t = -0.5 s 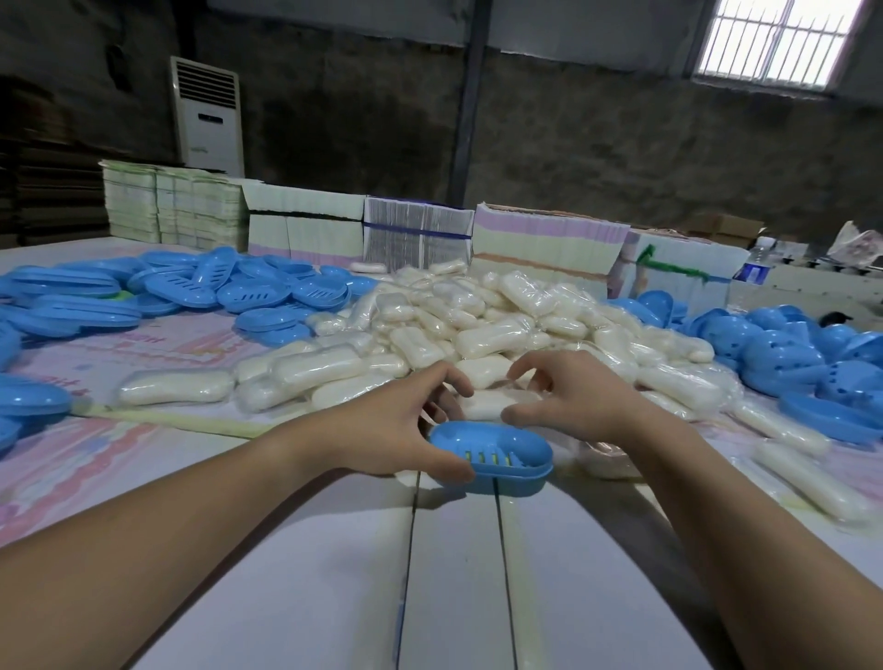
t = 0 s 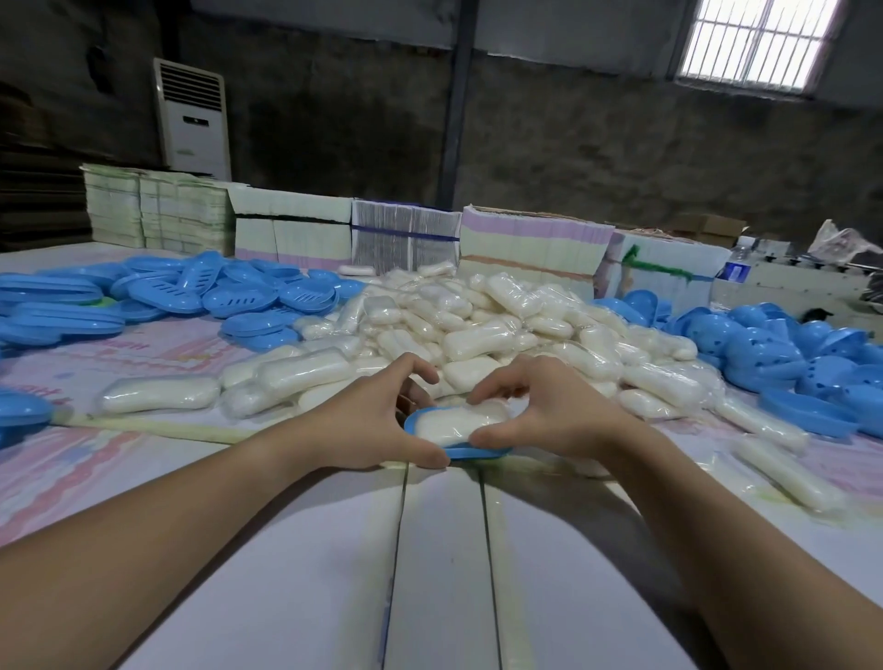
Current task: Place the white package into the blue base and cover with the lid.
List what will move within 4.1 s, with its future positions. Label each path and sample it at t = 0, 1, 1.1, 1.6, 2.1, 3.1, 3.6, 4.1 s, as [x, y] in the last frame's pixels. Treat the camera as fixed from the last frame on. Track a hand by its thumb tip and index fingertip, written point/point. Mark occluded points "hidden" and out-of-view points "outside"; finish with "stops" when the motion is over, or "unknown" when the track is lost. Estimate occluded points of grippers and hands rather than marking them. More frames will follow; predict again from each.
blue soap dish base: [459, 438] [460, 436] [461, 437] [472, 444] [451, 443] [484, 443] [480, 456] hidden
white wrapped soap bar: [459, 423] [456, 425] [460, 427] [472, 434] [450, 435] [483, 432] hidden hidden
blue lid with heart-shaped holes: [807, 413] [807, 413] [807, 413] [834, 413] [851, 412] [540, 356] [503, 423] [493, 426]
left hand: [452, 465]/[445, 384] [445, 459]/[441, 393] [447, 462]/[442, 396] [447, 477]/[448, 391] [422, 479]/[424, 404] [463, 473]/[462, 373] [462, 469]/[471, 393] [453, 462]/[468, 398]
right hand: [474, 436]/[466, 402] [495, 427]/[485, 400] [497, 414]/[490, 395] [736, 384]/[731, 359] [807, 423]/[806, 416] [537, 340]/[524, 341] [521, 409]/[505, 385] [494, 448]/[482, 392]

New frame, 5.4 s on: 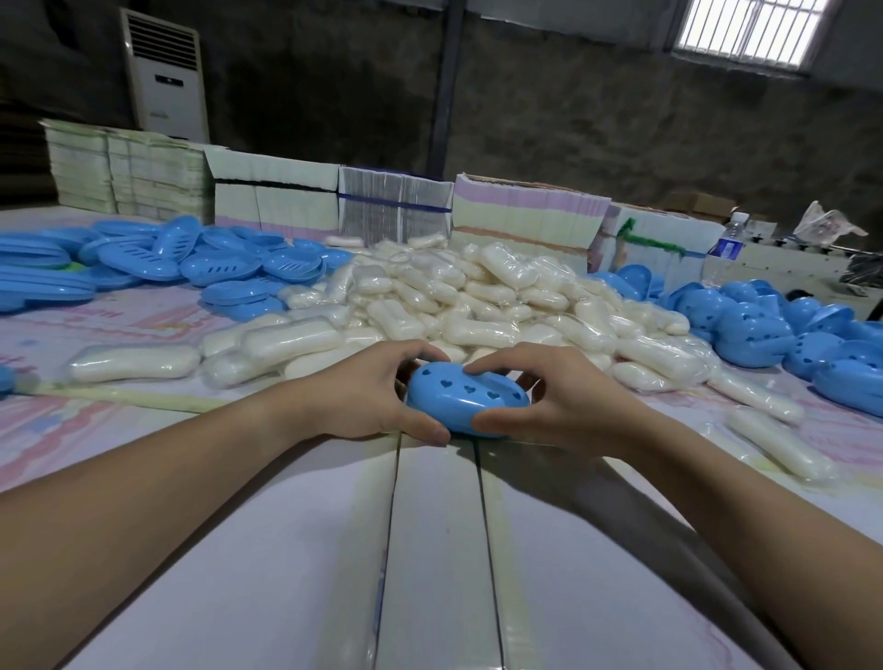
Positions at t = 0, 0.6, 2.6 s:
left hand: [446, 441]/[456, 371] [446, 418]/[458, 356] unknown
right hand: [472, 416]/[461, 368] [484, 390]/[468, 360] unknown

